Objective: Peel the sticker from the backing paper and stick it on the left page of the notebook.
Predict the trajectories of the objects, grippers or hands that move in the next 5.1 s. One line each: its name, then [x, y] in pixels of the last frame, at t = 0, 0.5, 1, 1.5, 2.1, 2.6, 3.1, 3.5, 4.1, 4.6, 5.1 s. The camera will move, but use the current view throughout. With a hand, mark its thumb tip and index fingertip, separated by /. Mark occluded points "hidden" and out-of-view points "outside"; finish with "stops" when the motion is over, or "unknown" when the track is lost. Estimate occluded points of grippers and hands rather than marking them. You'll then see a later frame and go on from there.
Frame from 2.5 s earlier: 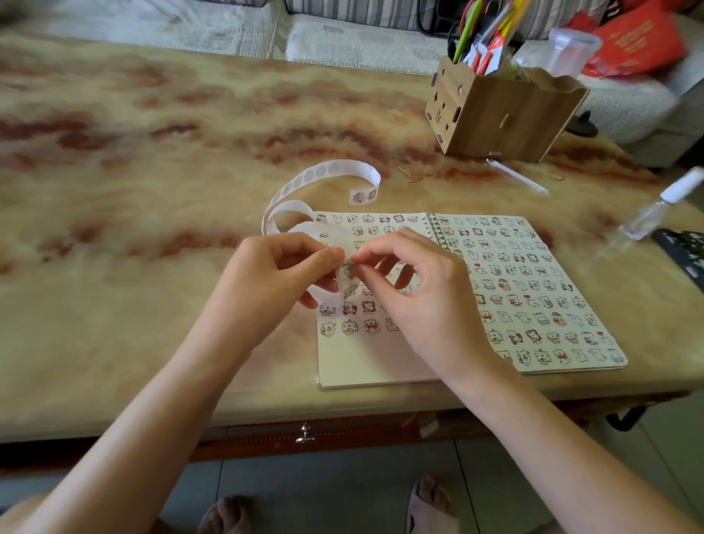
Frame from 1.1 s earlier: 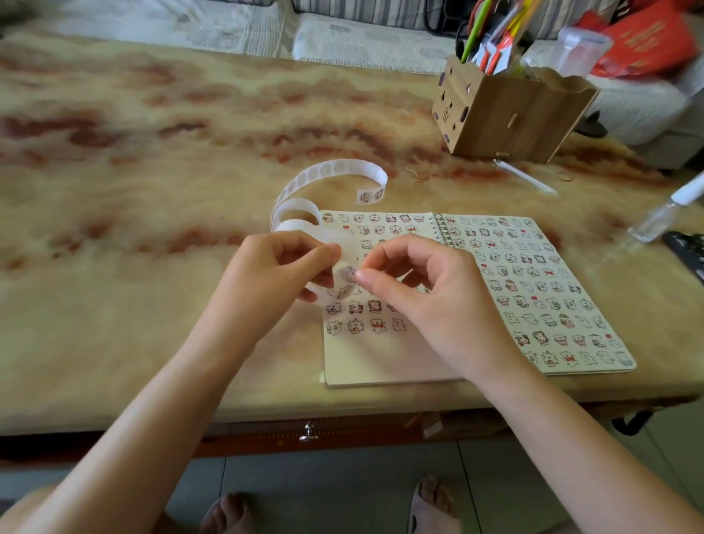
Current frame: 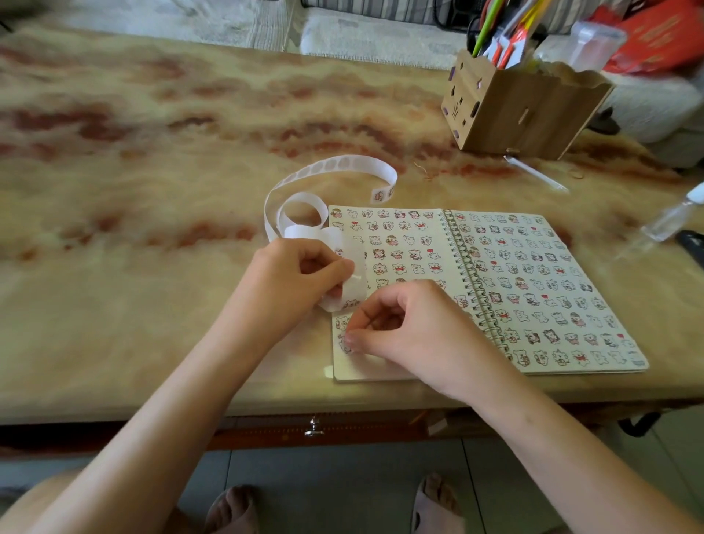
white sticker backing strip: [323, 235] [321, 235] [318, 232] [318, 232] [307, 218] [320, 222] [327, 227] [330, 231] stops
round cartoon animal sticker: hidden hidden [348, 306] [349, 305] [357, 271] [361, 267] [356, 270] [369, 331] [367, 343] stops
left hand: [350, 261]/[348, 282] [349, 264]/[346, 281] [347, 263]/[346, 280] [347, 263]/[346, 281] [338, 222]/[352, 252] [358, 244]/[362, 260] [349, 246]/[352, 266] [347, 260]/[345, 281] [347, 265]/[346, 284] stops
right hand: [340, 335]/[347, 336] [338, 337]/[350, 334] [329, 328]/[358, 310] [345, 331]/[362, 312] [361, 268]/[370, 259] [364, 264]/[365, 254] [361, 268]/[365, 266] [363, 327]/[369, 325] [356, 333]/[365, 337] [357, 335]/[370, 335] [357, 336]/[378, 313]

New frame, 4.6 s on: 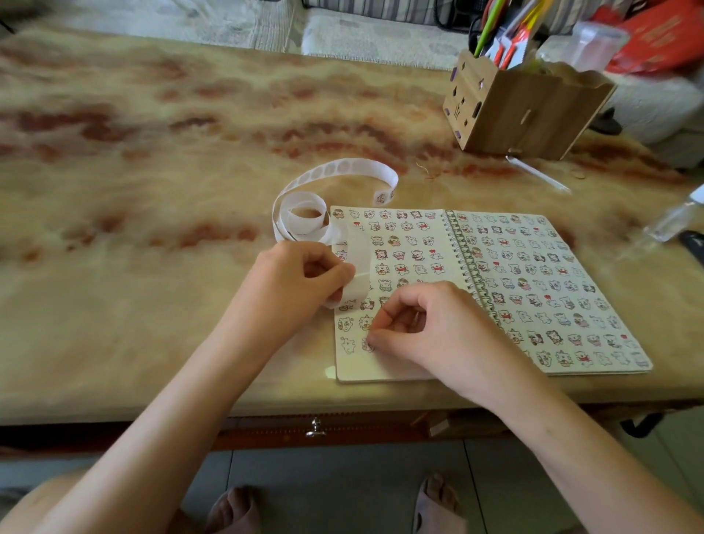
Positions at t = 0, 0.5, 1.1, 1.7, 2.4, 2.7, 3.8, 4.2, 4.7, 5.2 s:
white sticker backing strip: [332, 232] [331, 233] [331, 233] [334, 212] [344, 213] [344, 213] [345, 217] [344, 218] [344, 219] [336, 229]
round cartoon animal sticker: hidden hidden hidden [358, 269] [371, 261] [372, 258] [370, 264] [368, 268] [386, 272] [395, 339]
left hand: [351, 266]/[347, 284] [351, 266]/[347, 286] [350, 266]/[348, 285] [344, 224]/[356, 244] [360, 241]/[369, 252] [363, 240]/[373, 250] [360, 242]/[369, 258] [362, 244]/[369, 260] [355, 248]/[355, 266] [359, 268]/[355, 288]
right hand: [359, 335]/[373, 335] [360, 337]/[380, 314] [359, 327]/[381, 313] [362, 264]/[374, 252] [378, 252]/[374, 245] [378, 253]/[377, 246] [377, 256]/[377, 250] [372, 258]/[374, 254] [390, 267]/[390, 265] [389, 331]/[393, 333]

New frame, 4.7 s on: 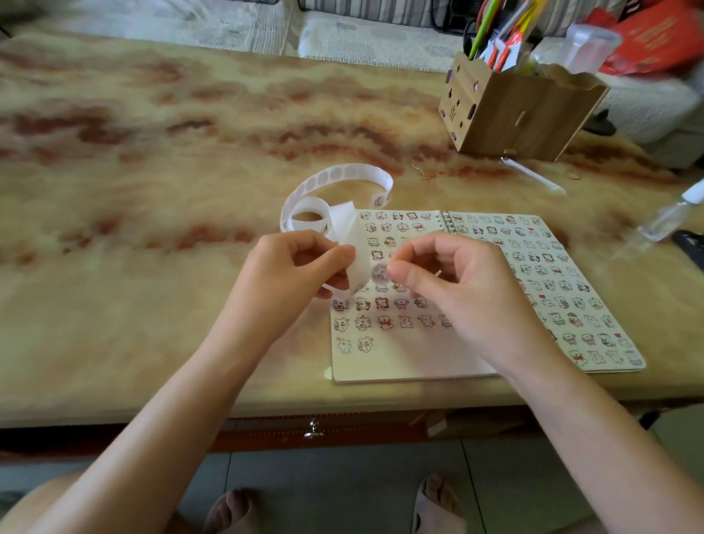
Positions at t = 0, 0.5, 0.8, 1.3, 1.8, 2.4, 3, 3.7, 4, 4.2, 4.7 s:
white sticker backing strip: [339, 220] [331, 230] [330, 230] [330, 230] [331, 230] [330, 231] [331, 230] [352, 222] [356, 216] [352, 211] [355, 216]
round cartoon animal sticker: [381, 273] [390, 339] stops
left hand: [350, 249]/[351, 267] [355, 269]/[351, 289] [355, 270]/[351, 288] [356, 269]/[353, 288] [357, 270]/[352, 289] [355, 269]/[352, 290] [357, 264]/[353, 286] [373, 253]/[376, 265] [372, 251]/[378, 260] [372, 252]/[379, 260] [364, 247]/[376, 265]
right hand: [385, 268]/[385, 266] [384, 331]/[389, 333] [380, 332]/[386, 332] [376, 335]/[386, 335] [374, 336]/[397, 313] [384, 343]/[395, 316] [385, 313]/[397, 310] [380, 261]/[387, 251] [382, 260]/[382, 252] [380, 261]/[379, 252] [377, 263]/[378, 256]

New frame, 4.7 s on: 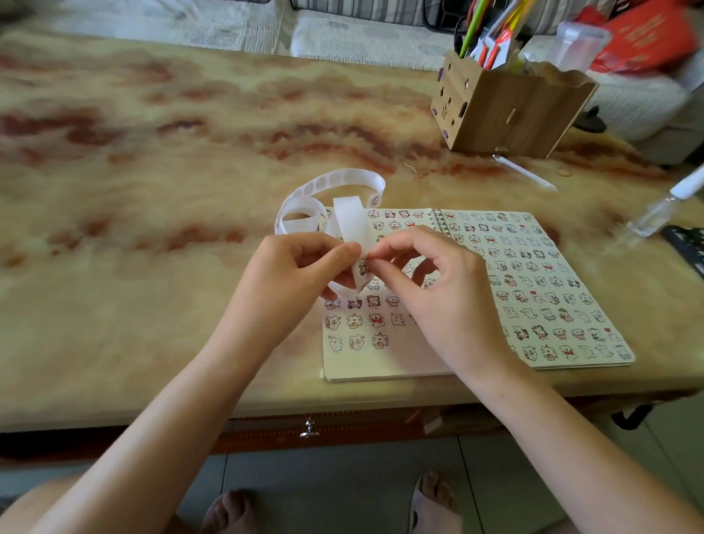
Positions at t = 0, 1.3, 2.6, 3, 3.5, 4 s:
round red-accented cartoon sticker: [365, 266] [405, 336] stops
left hand: [355, 245]/[367, 263] [352, 265]/[349, 290] [354, 268]/[349, 293] [352, 268]/[349, 293] [353, 268]/[350, 294] [351, 236]/[358, 260]
right hand: [368, 261]/[369, 254] [394, 327]/[397, 332] [387, 331]/[407, 305] [381, 324]/[406, 310] [393, 331]/[405, 312] [389, 263]/[394, 252]

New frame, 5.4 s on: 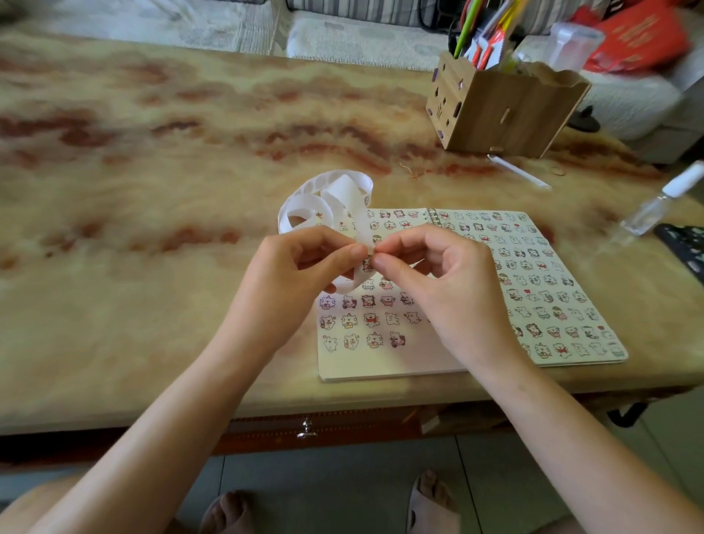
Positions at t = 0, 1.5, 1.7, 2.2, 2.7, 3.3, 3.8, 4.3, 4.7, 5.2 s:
white sticker backing strip: [341, 198] [352, 219] stops
round dark-outlined cartoon sticker: [367, 263] [419, 317] [424, 328] [421, 337] stops
left hand: [365, 250]/[372, 256] [356, 267]/[352, 294] [356, 269]/[350, 295] [355, 270]/[350, 295] [356, 268]/[351, 295] [354, 271]/[351, 294] [355, 271]/[352, 295] [354, 271]/[351, 295] [356, 271]/[351, 297] [351, 259]/[352, 284]
right hand: [372, 259]/[372, 251] [417, 314]/[419, 314] [419, 325]/[422, 322] [412, 335]/[415, 332] [411, 334]/[415, 334] [406, 333]/[417, 335] [411, 331]/[427, 317] [412, 322]/[432, 314] [410, 320]/[433, 315] [406, 296]/[422, 303]

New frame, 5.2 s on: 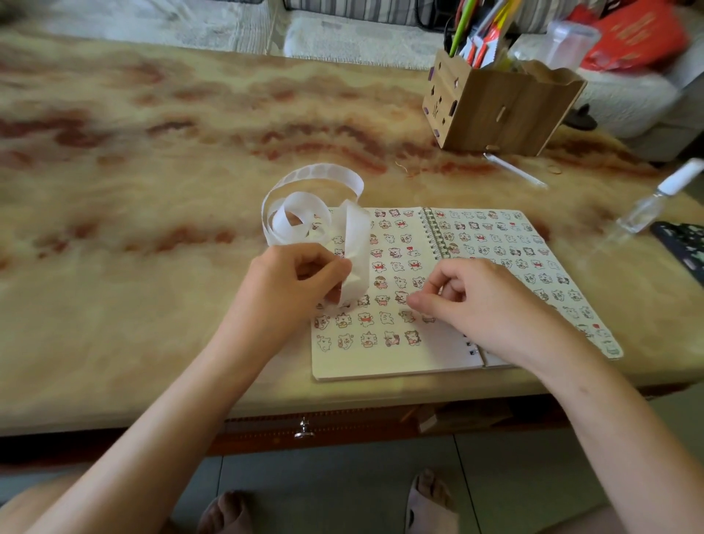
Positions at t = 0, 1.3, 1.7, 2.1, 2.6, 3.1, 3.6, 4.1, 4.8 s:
round pinkish cartoon sticker: hidden [354, 261] [357, 264] [356, 264] [428, 296] [437, 334] stops
left hand: [345, 258]/[346, 284] [344, 240]/[355, 257] [349, 241]/[357, 255] [344, 240]/[354, 262] [354, 267]/[354, 292] [351, 268]/[345, 299] stops
right hand: [400, 295]/[417, 303] [360, 258]/[356, 247] [360, 260]/[359, 253] [357, 264]/[361, 259] [422, 292]/[425, 291] [425, 327]/[430, 327] [422, 329]/[429, 330] [417, 333]/[435, 324] [413, 323]/[439, 304]

